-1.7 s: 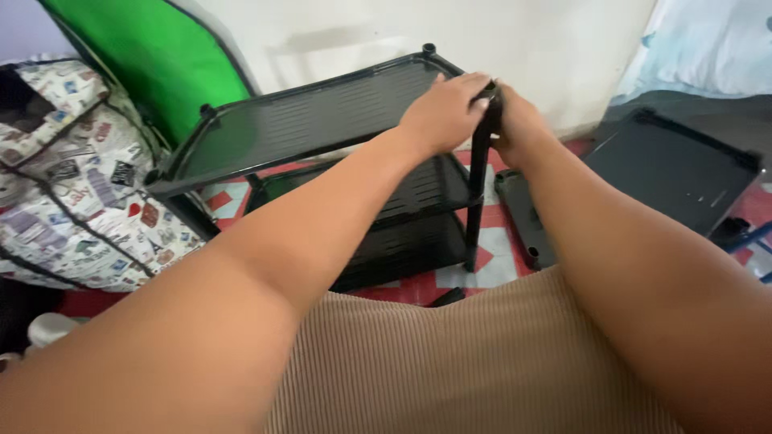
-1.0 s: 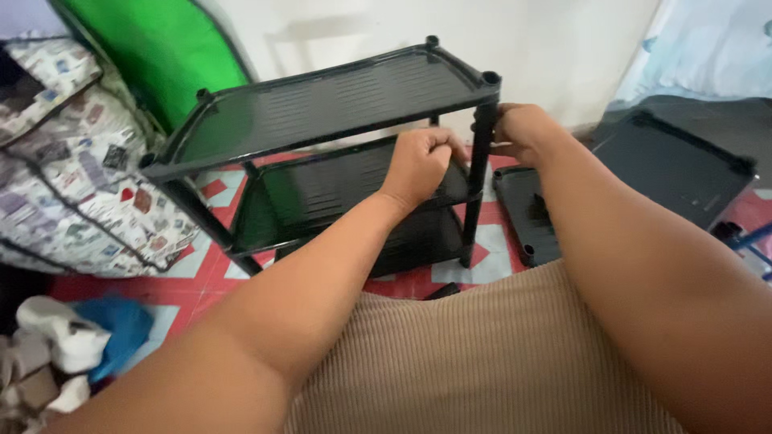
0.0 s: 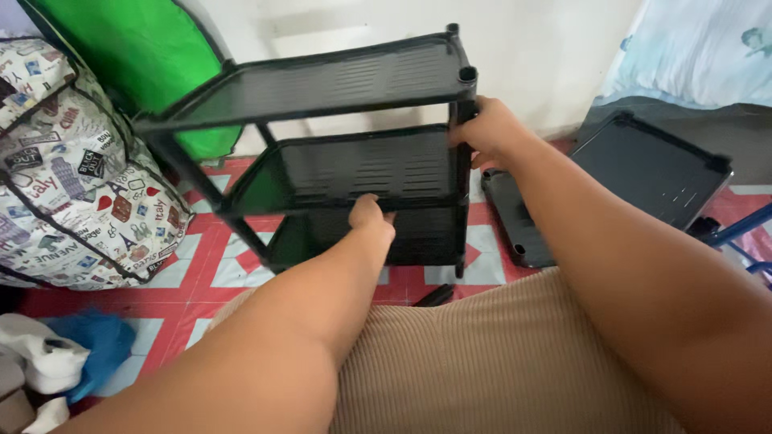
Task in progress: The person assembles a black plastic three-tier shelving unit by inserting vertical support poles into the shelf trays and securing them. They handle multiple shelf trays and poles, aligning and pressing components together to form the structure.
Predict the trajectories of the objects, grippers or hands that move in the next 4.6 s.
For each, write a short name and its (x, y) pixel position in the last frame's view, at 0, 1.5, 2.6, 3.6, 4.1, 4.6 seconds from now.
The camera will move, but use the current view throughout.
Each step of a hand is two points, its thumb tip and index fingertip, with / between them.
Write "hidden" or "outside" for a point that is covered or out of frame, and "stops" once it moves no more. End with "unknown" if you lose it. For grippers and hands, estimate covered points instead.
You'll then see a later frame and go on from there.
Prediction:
black plastic three-tier shelving unit: (344, 157) (362, 171) (369, 171) (371, 167) (375, 174) (373, 178)
left hand: (373, 194)/(374, 195) (320, 202)/(325, 202) (265, 106)/(287, 105) (297, 122)/(303, 130) (319, 131)/(331, 153) (308, 146)/(324, 159)
right hand: (451, 140)/(453, 125) (465, 128)/(471, 115) (508, 115)/(499, 114) (496, 102)/(487, 124) (499, 97)/(489, 118) (489, 105)/(475, 126)

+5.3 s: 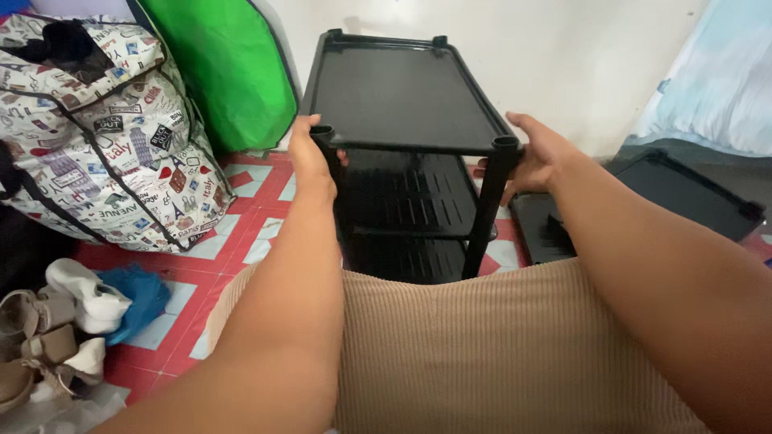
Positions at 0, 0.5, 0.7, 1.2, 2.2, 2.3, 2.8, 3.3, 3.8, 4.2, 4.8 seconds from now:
left hand: (312, 114)/(327, 128) (312, 124)/(324, 132) (325, 131)/(337, 140) (320, 124)/(340, 139) (298, 123)/(307, 134) (300, 123)/(308, 136) (352, 164)/(322, 206) (422, 149)/(429, 150) (464, 155)/(479, 171) stops
right hand: (511, 114)/(487, 155) (495, 136)/(488, 148) (502, 142)/(494, 154) (512, 139)/(510, 150) (479, 143)/(479, 152) (479, 145)/(479, 153) (482, 144)/(480, 152) (483, 149)/(475, 166) (484, 143)/(467, 169) (475, 152)/(462, 168) (477, 149)/(462, 167)

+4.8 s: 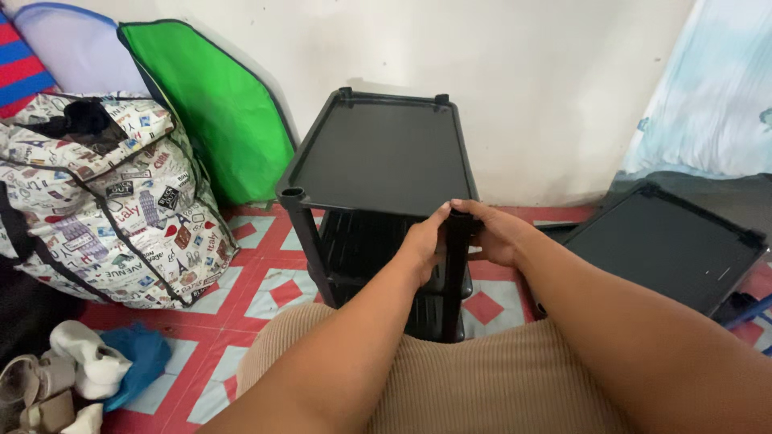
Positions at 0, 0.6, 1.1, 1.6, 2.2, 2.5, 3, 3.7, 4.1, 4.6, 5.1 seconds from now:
black plastic three-tier shelving unit: (386, 219) (386, 217) (386, 219) (387, 217) (383, 220) (379, 223) (384, 223) (398, 207) (400, 208) (388, 212) (396, 218)
left hand: (444, 206)/(461, 222) (444, 202)/(459, 218) (443, 204)/(457, 222) (446, 202)/(457, 221) (438, 197)/(446, 217) (448, 203)/(460, 217) (441, 210)/(451, 215) (381, 195)/(396, 194) (336, 189)/(339, 202) (295, 189)/(302, 200) (297, 193)/(304, 209)
right hand: (459, 200)/(448, 216) (458, 197)/(447, 215) (457, 198)/(447, 217) (460, 195)/(447, 214) (466, 193)/(451, 214) (484, 187)/(466, 201) (466, 184)/(453, 191) (431, 187)/(427, 178) (395, 203)/(393, 200) (478, 173)/(471, 177) (502, 159)/(495, 161)

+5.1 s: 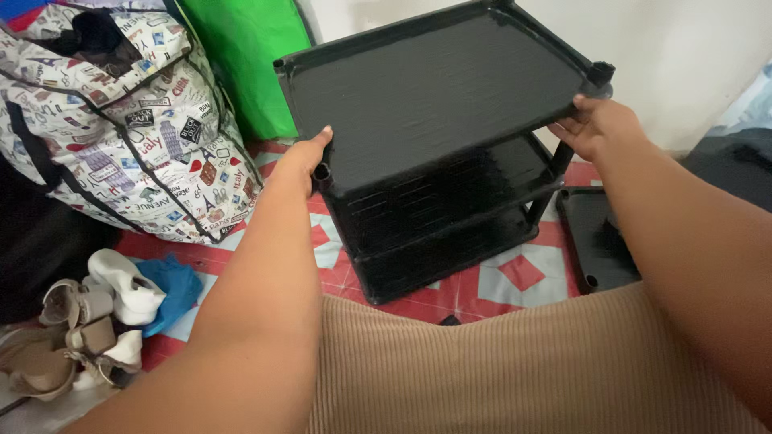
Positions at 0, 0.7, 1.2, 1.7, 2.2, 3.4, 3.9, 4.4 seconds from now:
black plastic three-tier shelving unit: (440, 163) (430, 178) (433, 173) (437, 165) (438, 175) (453, 162) stops
left hand: (329, 126)/(335, 146) (286, 126)/(262, 143) (284, 127)/(270, 147) (289, 112)/(273, 130) (280, 130)/(282, 140) (300, 110)/(303, 124) (293, 112)/(300, 127) (297, 112)/(314, 120)
right hand: (583, 96)/(571, 98) (581, 140)/(571, 140) (619, 99)/(601, 115) (625, 113)/(611, 120) (615, 98)/(594, 114) (659, 99)/(631, 100) (655, 108)/(626, 119) (658, 106)/(623, 121)

